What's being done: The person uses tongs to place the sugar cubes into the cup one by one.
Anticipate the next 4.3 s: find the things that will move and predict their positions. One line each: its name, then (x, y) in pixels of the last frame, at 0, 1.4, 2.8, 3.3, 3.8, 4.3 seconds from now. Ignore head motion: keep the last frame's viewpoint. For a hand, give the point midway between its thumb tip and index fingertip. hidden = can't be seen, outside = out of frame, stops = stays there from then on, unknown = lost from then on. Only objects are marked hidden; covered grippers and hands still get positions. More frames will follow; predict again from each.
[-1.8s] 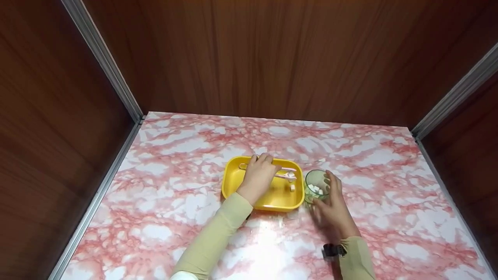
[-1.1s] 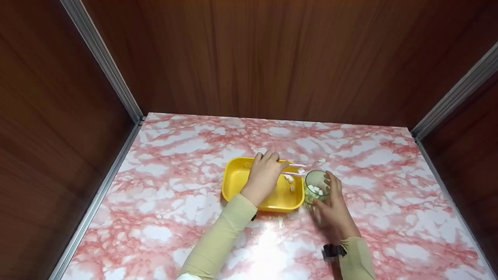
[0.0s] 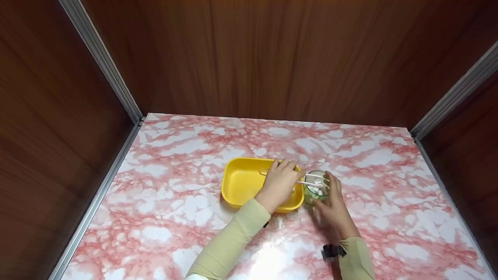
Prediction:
pink-tipped tongs: (299, 178) (297, 178) (283, 169) (276, 172) stops
left hand: (302, 176) (300, 177) (286, 168) (281, 170) (277, 171) (277, 172)

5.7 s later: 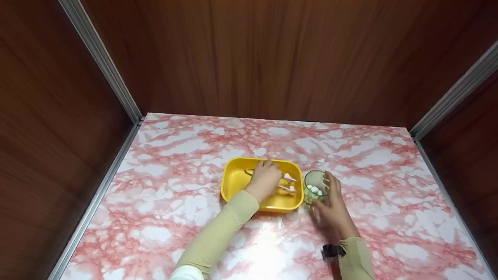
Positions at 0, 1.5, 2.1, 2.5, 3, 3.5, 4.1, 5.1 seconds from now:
pink-tipped tongs: (275, 180) (276, 183) (276, 183) (274, 182) (273, 178) (274, 174) (281, 171) (296, 178)
white sugar cube: (292, 188) (291, 190) (292, 190) (292, 189) (291, 184) (291, 179) (301, 174) (315, 181)
left hand: (281, 178) (282, 181) (282, 180) (280, 182) (278, 178) (277, 174) (285, 169) (300, 175)

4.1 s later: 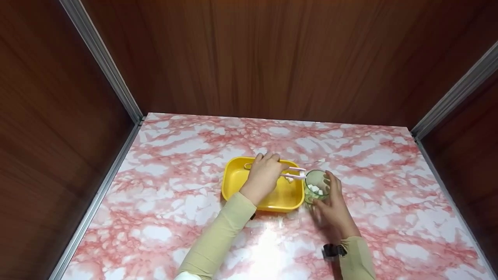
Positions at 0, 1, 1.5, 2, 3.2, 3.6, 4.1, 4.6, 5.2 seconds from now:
pink-tipped tongs: (282, 170) (296, 177) (295, 178) (295, 177) (286, 170) (281, 169) (275, 167) stops
white sugar cube: (302, 173) (316, 181) (315, 182) hidden hidden hidden hidden hidden hidden
left hand: (286, 169) (300, 174) (298, 175) (301, 176) (289, 170) (286, 169) (280, 167) (275, 170) (276, 170)

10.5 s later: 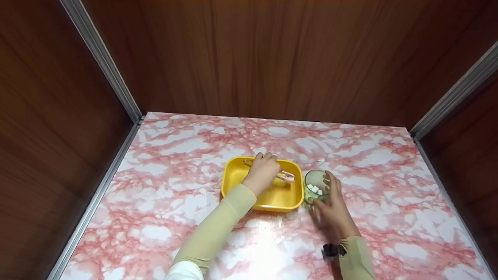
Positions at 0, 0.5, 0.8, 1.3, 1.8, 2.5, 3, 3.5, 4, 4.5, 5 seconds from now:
pink-tipped tongs: (275, 171) (274, 166) (276, 164) (282, 165) (289, 167) (293, 170) (294, 171) (294, 171) (294, 172) (290, 171) (286, 169)
white sugar cube: (291, 178) (292, 171) (296, 169) (301, 170) (309, 173) (312, 177) (313, 177) (313, 178) (315, 185) stops
left hand: (278, 173) (278, 164) (281, 162) (286, 164) (293, 166) (298, 169) (298, 169) (298, 170) (298, 170) (296, 170) (290, 168)

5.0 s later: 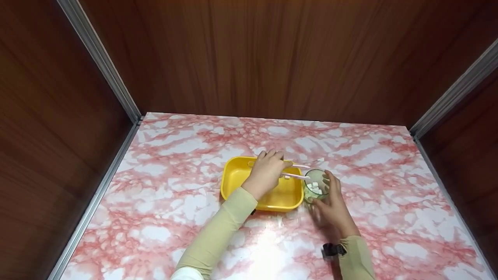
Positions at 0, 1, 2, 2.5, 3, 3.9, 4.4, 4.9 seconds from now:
pink-tipped tongs: (286, 169) (273, 166) (271, 166) (271, 168) (271, 169) stops
left hand: (290, 167) (279, 165) (275, 165) (275, 167) (275, 169) (278, 169) stops

